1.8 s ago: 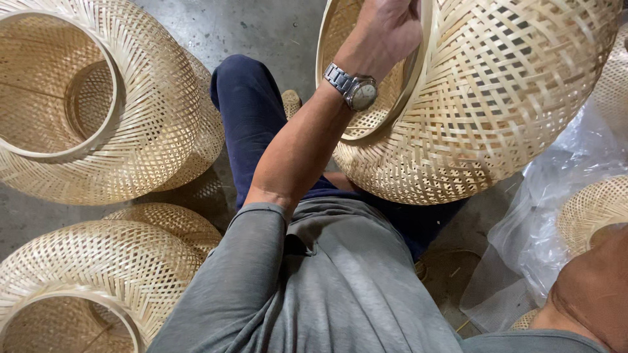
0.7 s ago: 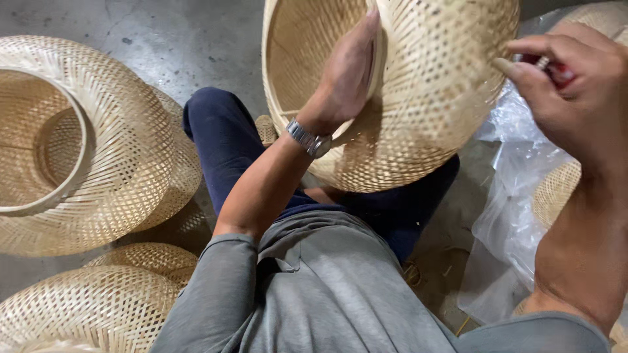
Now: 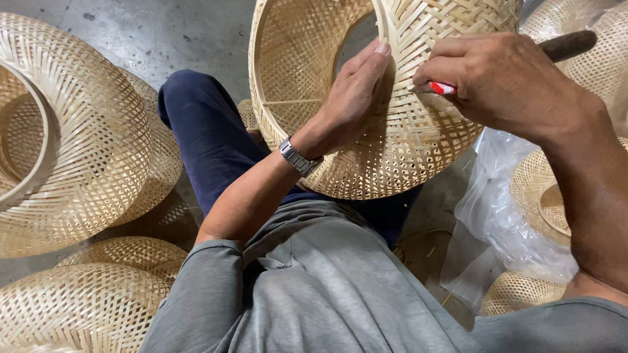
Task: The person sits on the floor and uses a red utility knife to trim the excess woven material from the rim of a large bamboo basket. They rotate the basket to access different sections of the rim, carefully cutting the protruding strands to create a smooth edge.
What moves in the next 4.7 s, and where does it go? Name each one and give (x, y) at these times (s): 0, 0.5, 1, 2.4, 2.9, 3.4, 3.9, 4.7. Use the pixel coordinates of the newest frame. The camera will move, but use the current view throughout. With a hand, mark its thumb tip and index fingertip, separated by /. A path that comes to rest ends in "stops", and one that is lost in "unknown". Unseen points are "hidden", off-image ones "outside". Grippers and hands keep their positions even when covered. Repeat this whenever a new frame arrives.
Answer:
large woven bamboo basket: (383, 74) (380, 75) (380, 76) (368, 42) (366, 46) (373, 81) (364, 78) (361, 76)
red utility knife with long dark handle: (498, 69) (502, 71) (499, 77) (442, 148) (441, 148) (484, 120) (478, 104) (496, 136)
left hand: (382, 48)/(411, 32) (387, 56)/(409, 35) (386, 55)/(412, 43) (372, 105)/(379, 60) (368, 104)/(373, 63) (363, 85)/(374, 64) (363, 88)/(373, 68) (365, 89)/(366, 65)
right hand: (435, 84)/(427, 81) (435, 91)/(426, 83) (434, 93)/(429, 85) (443, 123)/(444, 100) (440, 122)/(440, 103) (449, 104)/(454, 96) (418, 103)/(420, 89) (436, 107)/(446, 72)

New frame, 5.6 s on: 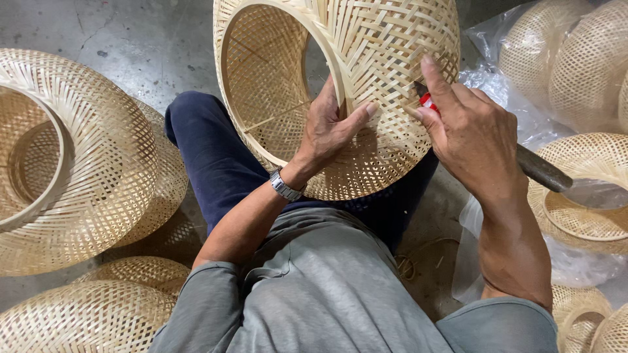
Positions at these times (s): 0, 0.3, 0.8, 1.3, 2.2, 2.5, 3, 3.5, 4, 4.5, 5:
large woven bamboo basket: (337, 83) (335, 82) (334, 79) (361, 60) (411, 19) (374, 20) (359, 25) (356, 35) (369, 49) (373, 73) (387, 71)
red utility knife with long dark handle: (492, 138) (491, 136) (469, 151) (434, 158) (411, 153) (405, 152) (429, 146) (461, 141) (492, 176) (533, 154) (409, 110)
left hand: (372, 105)/(359, 63) (372, 105)/(360, 63) (372, 102)/(358, 59) (336, 68)/(350, 47) outside outside (269, 20)/(289, 12) (262, 47)/(279, 34) (274, 76)/(293, 66) (284, 84)/(302, 75) (296, 84)/(313, 77)
right hand: (414, 115)/(426, 58) (417, 113)/(421, 61) (398, 124)/(391, 91) (449, 83)/(424, 92) (426, 77)/(405, 64) (435, 85)/(416, 70) (461, 65)/(429, 76) (493, 57)/(458, 89) (504, 85)/(507, 79) (502, 117)/(516, 107) (365, 127)/(387, 126)

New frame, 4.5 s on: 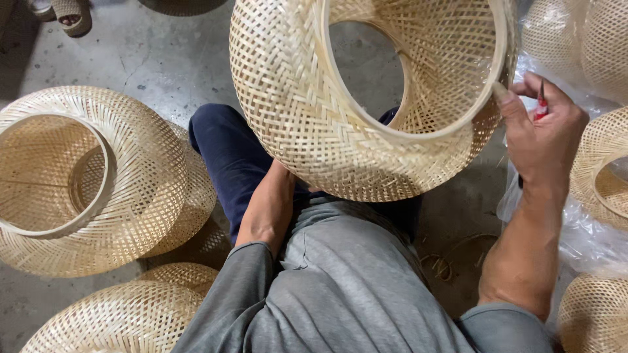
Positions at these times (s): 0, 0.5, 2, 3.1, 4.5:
large woven bamboo basket: (373, 69) (385, 64) (391, 82) (351, 71) (341, 75)
red utility knife with long dark handle: (537, 120) (400, 90) (443, 20) (439, 169) (447, 81)
left hand: (296, 93)/(312, 84) (307, 92)/(322, 83) (380, 118)/(361, 104) (346, 61)/(351, 75) (384, 90)/(380, 70)
right hand: (496, 86)/(513, 77) (360, 110)/(383, 109) (434, 52)/(416, 24) (429, 156)/(419, 157) (387, 72)/(394, 28)

